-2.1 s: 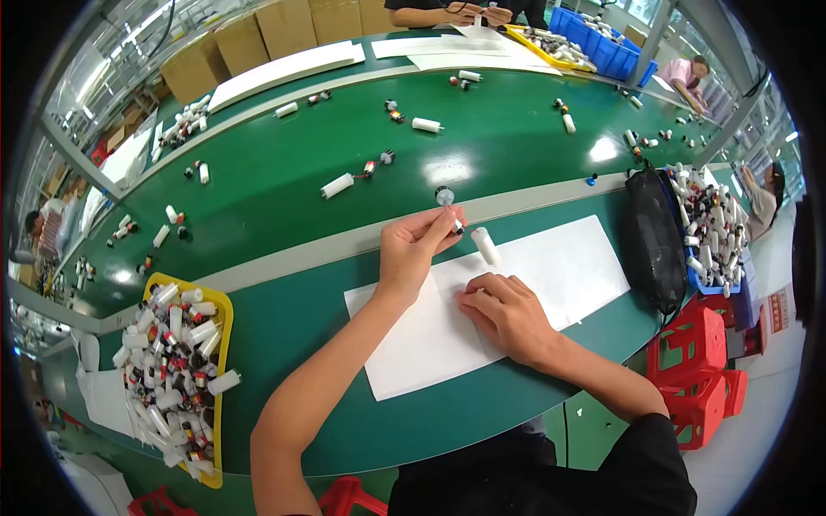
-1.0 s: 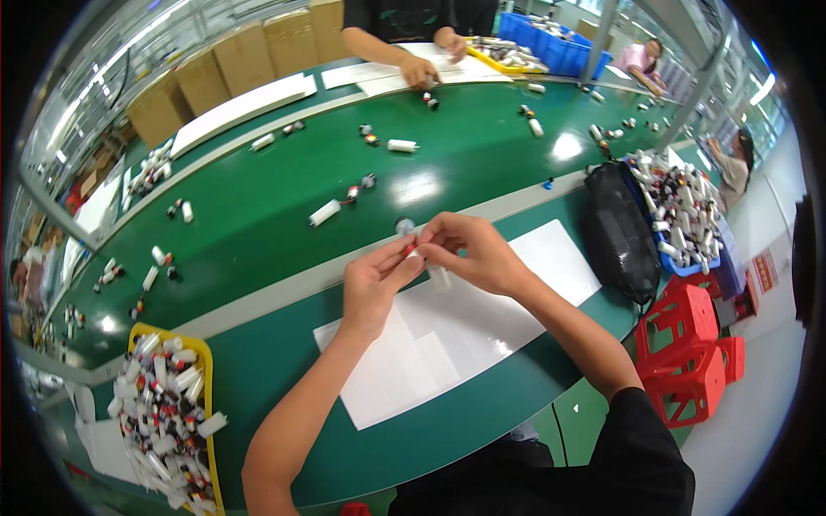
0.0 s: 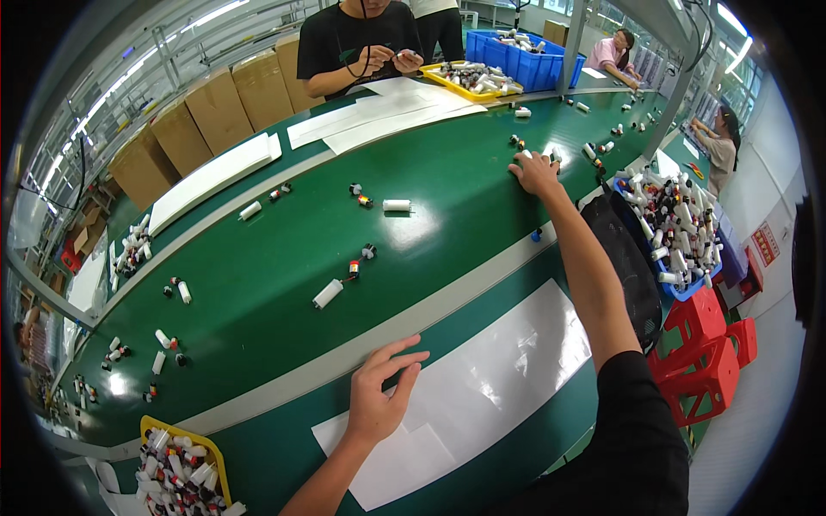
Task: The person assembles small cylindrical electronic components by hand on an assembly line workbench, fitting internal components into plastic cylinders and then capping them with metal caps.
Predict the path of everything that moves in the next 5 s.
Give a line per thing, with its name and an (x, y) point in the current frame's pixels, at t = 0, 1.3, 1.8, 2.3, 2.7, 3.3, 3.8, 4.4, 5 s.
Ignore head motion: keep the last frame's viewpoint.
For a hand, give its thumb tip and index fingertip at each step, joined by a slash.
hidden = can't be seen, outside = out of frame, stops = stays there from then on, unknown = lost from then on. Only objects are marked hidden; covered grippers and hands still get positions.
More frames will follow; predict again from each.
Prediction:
white cylinder assembly with wired cap: (523, 151) (373, 392) (383, 395) (398, 388) (379, 400) (391, 417) (390, 425) stops
left hand: (415, 366)/(425, 356) (365, 394)/(372, 372) (372, 388)/(384, 375) (385, 381)/(389, 368) (364, 390)/(370, 377) (381, 399)/(391, 386) (386, 402)/(396, 388) (386, 404)/(396, 390) (396, 413)/(391, 385)
right hand: (513, 167)/(521, 157) (392, 401)/(398, 394) (402, 402)/(400, 402) (421, 448)/(416, 436) (401, 467)/(404, 460) (416, 462)/(414, 459) (414, 474)/(414, 465) (418, 424)/(414, 415) (406, 406)/(420, 396)

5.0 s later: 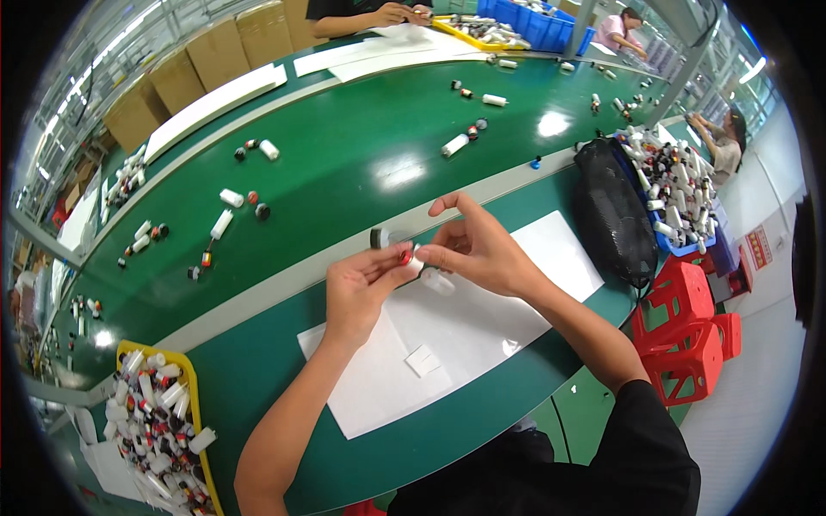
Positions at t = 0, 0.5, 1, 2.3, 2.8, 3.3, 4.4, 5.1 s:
white cylinder assembly with wired cap: (412, 259) (507, 120) (561, 123) stops
white cylinder assembly with wired cap: (466, 137) (466, 137) (441, 154) (373, 259) (380, 261) (386, 263) (372, 263) (382, 276)
small white adhesive label: (422, 360) (422, 360) (422, 360) (422, 360) (399, 383) (410, 354) (429, 311) (404, 255)
left hand: (411, 269)/(405, 241) (409, 269)/(412, 243) (398, 258)/(407, 246) (358, 250)/(377, 238) unknown
right hand: (424, 253)/(437, 251) (505, 131)/(508, 128) (429, 164)/(434, 146) (391, 277)/(393, 258) (409, 381)/(411, 371) (424, 350)/(423, 339) (436, 319)/(444, 308) (400, 269)/(405, 249)

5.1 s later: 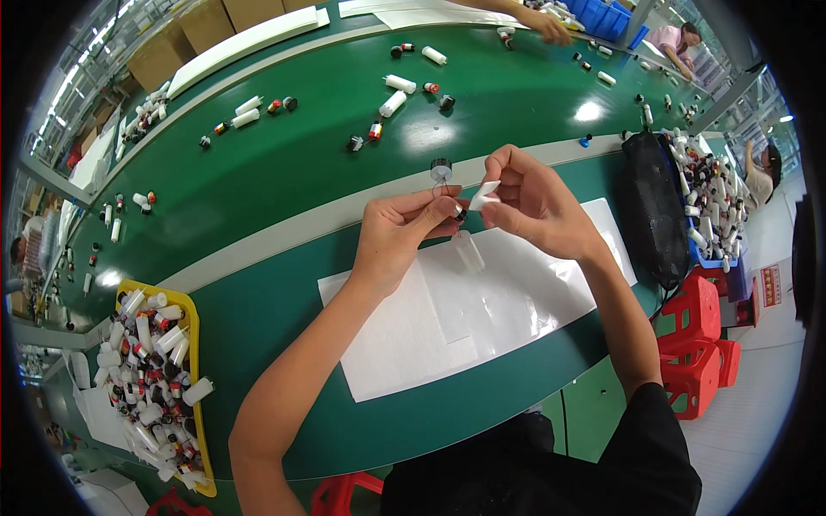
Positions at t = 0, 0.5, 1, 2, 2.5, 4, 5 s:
white cylinder assembly with wired cap: (457, 213) (442, 229) (562, 206) (592, 168) (596, 177) (624, 51) (624, 51)
white cylinder assembly with wired cap: (381, 123) (381, 123) (381, 123) (381, 123) (381, 123) (561, 149) (571, 168)
small white adhesive label: (485, 195) (434, 217) (599, 185) (643, 159) (641, 165) hidden hidden
left hand: (448, 199)/(459, 191) (423, 215)/(439, 216) (596, 196)/(594, 187) (629, 164)/(623, 153) (623, 176)/(620, 155) (567, 137)/(557, 125) (566, 160)/(568, 156)
right hand: (485, 206)/(490, 188) (440, 239)/(444, 196) (600, 205)/(598, 163) (656, 163)/(651, 163) (653, 168)/(646, 169) (626, 153)/(621, 155) (588, 175)/(583, 166)

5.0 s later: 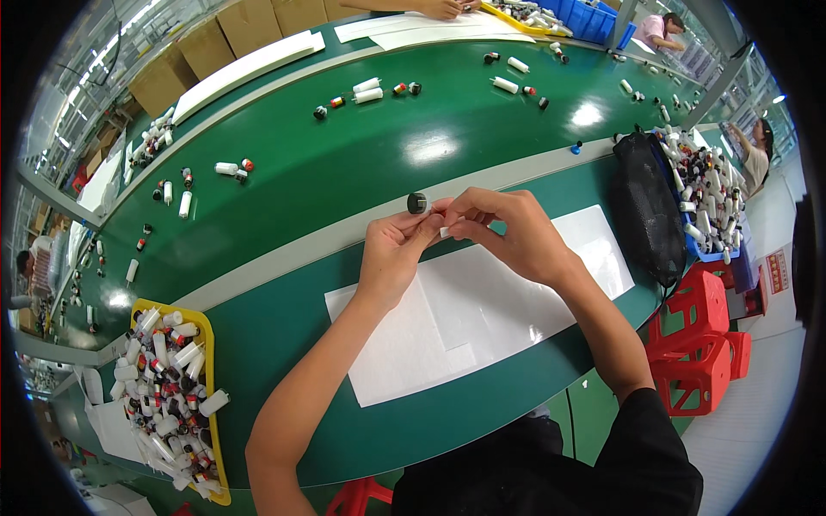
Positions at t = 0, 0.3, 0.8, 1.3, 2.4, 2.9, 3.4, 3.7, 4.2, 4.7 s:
white cylinder assembly with wired cap: (440, 223) (442, 227) (449, 223) (437, 192) (567, 92) stops
white cylinder assembly with wired cap: (520, 89) (520, 89) (520, 89) (520, 89) (349, 214) (353, 224) (365, 226) (367, 229) stops
left hand: (437, 213)/(450, 204) (440, 218)/(457, 213) (442, 230)/(456, 203) (408, 221)/(401, 183) (349, 224)/(373, 213) (337, 220)/(345, 192) (352, 229)/(363, 206) (356, 232)/(369, 210) (360, 231)/(375, 216) (359, 229)/(378, 216)
right hand: (455, 230)/(452, 219) (453, 234)/(464, 212) (449, 240)/(470, 209) (428, 212)/(424, 206) (371, 214)/(393, 184) (386, 263)/(385, 230) (391, 235)/(395, 224) (390, 240)/(396, 231) (389, 244)/(393, 234) (390, 249)/(386, 235)

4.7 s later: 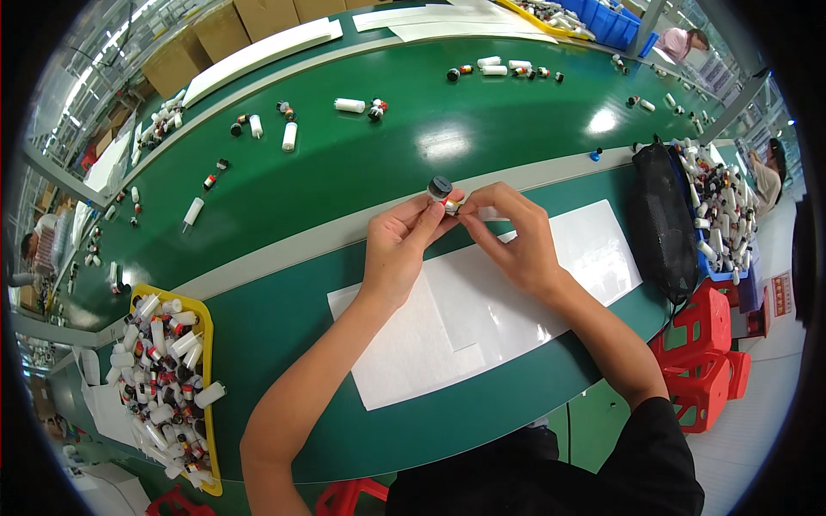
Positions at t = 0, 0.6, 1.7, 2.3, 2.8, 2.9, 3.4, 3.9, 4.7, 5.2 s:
white cylinder assembly with wired cap: (453, 206) (446, 216) (398, 255) (380, 234) (392, 227) (438, 180) (591, 99) stops
white cylinder assembly with wired cap: (508, 71) (508, 71) (508, 71) (508, 71) (508, 71) (508, 71) (524, 83) (502, 87) (377, 227) (391, 227)
left hand: (439, 199)/(456, 190) (447, 200)/(456, 186) (428, 228)/(440, 216) (419, 238)/(422, 214) (407, 256)/(405, 218) (415, 295)/(421, 251) (430, 365)/(442, 329) (417, 295)/(428, 277) (372, 216)/(389, 203) (387, 221)/(401, 202)
right hand: (468, 223)/(468, 208) (483, 372)/(484, 353) (474, 253)/(480, 243) (427, 231)/(435, 224) (418, 237)/(416, 245) (459, 197)/(464, 200) (523, 97)/(521, 83) (497, 87)/(514, 77) (407, 245)/(413, 223) (419, 236)/(424, 227)

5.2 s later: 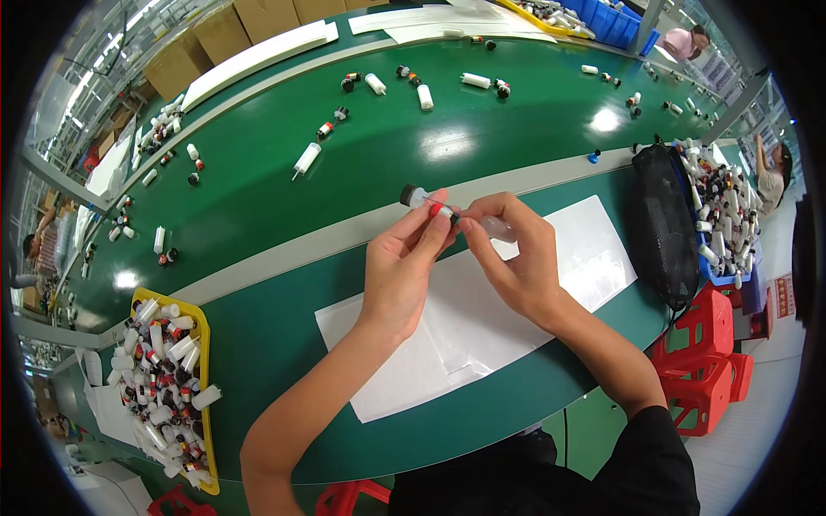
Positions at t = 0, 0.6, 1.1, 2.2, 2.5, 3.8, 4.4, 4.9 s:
white cylinder assembly with wired cap: (448, 214) (443, 224) (441, 236) (460, 233) (446, 253) (566, 77) stops
white cylinder assembly with wired cap: (487, 84) (487, 84) (487, 84) (487, 84) (487, 84) (529, 79) (390, 211) (404, 217)
left hand: (437, 210)/(445, 193) (432, 212)/(448, 211) (436, 221)/(449, 219) (459, 224)/(472, 218) (452, 265)/(452, 218) (465, 337)/(480, 294) (371, 196)/(396, 193) (398, 214)/(407, 194)
right hand: (468, 225)/(473, 217) (460, 236)/(469, 228) (483, 328)/(481, 307) (481, 235)/(480, 232) (458, 256)/(480, 214) (527, 83)/(530, 74) (411, 238)/(425, 206) (431, 231)/(436, 214)

